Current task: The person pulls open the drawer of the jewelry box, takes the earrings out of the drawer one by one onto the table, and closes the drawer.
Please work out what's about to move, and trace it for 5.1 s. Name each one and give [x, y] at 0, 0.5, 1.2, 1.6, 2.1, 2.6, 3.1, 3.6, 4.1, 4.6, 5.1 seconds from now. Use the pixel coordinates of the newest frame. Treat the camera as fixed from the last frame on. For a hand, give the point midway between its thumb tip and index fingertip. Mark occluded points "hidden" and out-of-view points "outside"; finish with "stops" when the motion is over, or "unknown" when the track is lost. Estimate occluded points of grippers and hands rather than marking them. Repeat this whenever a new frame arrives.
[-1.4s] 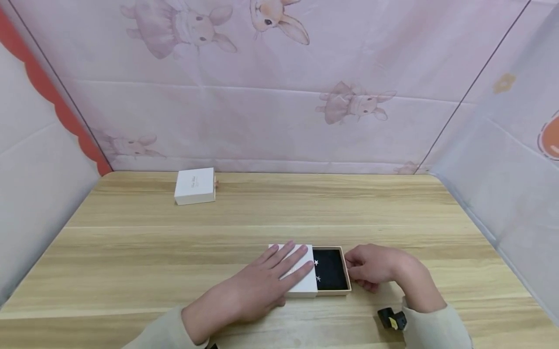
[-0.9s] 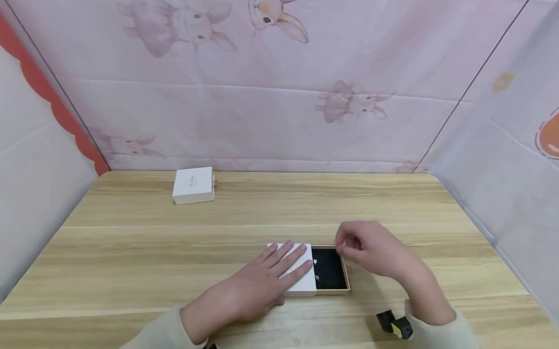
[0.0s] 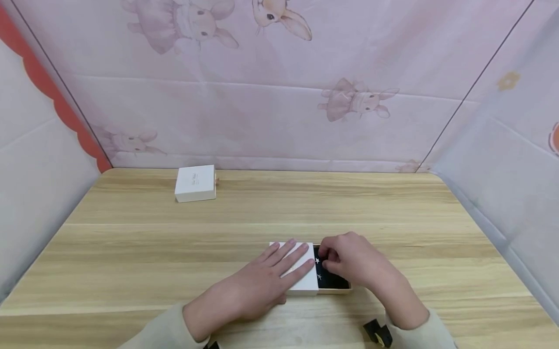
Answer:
small silver star earring: [317, 261] [317, 260] [317, 261] [318, 261] [318, 260] [338, 250] [349, 249] [354, 250] [355, 253] stops
right hand: [320, 261] [317, 265] [319, 262] [320, 262] [321, 259] [339, 250] [349, 249] [353, 250] [355, 252] stops

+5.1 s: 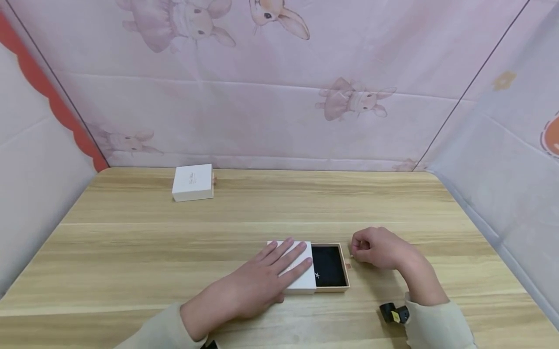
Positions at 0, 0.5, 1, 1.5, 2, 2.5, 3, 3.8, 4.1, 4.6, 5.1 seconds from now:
right hand: [351, 255] [351, 254] [352, 254] [349, 250] [341, 248] [318, 266] [312, 271] [319, 277] stops

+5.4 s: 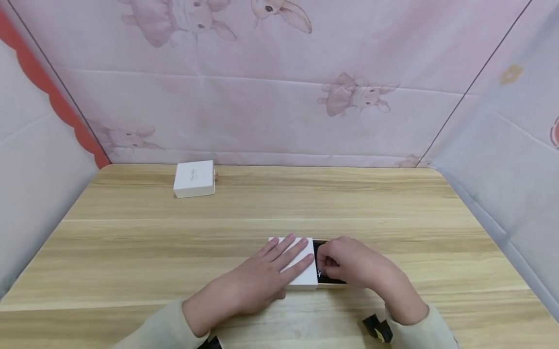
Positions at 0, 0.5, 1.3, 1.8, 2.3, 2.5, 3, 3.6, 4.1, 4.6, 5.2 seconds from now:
small silver star earring: [319, 273] [319, 274] [320, 275] [321, 275] [321, 275] [320, 276] [327, 272] [336, 266] [341, 262] [346, 258] [356, 255]
right hand: [320, 270] [323, 269] [323, 270] [323, 271] [324, 272] [324, 272] [328, 269] [338, 263] [343, 261] [348, 257] [356, 253]

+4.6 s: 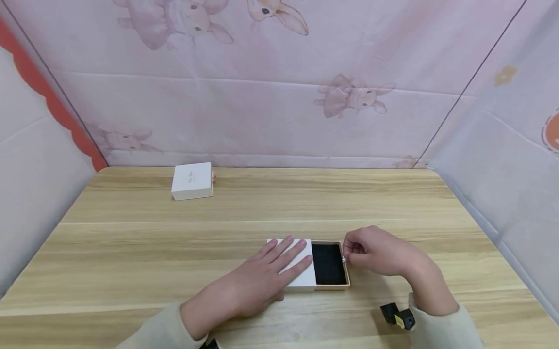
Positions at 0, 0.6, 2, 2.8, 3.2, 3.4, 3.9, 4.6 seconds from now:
small silver star earring: [344, 259] [353, 255] [356, 262] [355, 265] stops

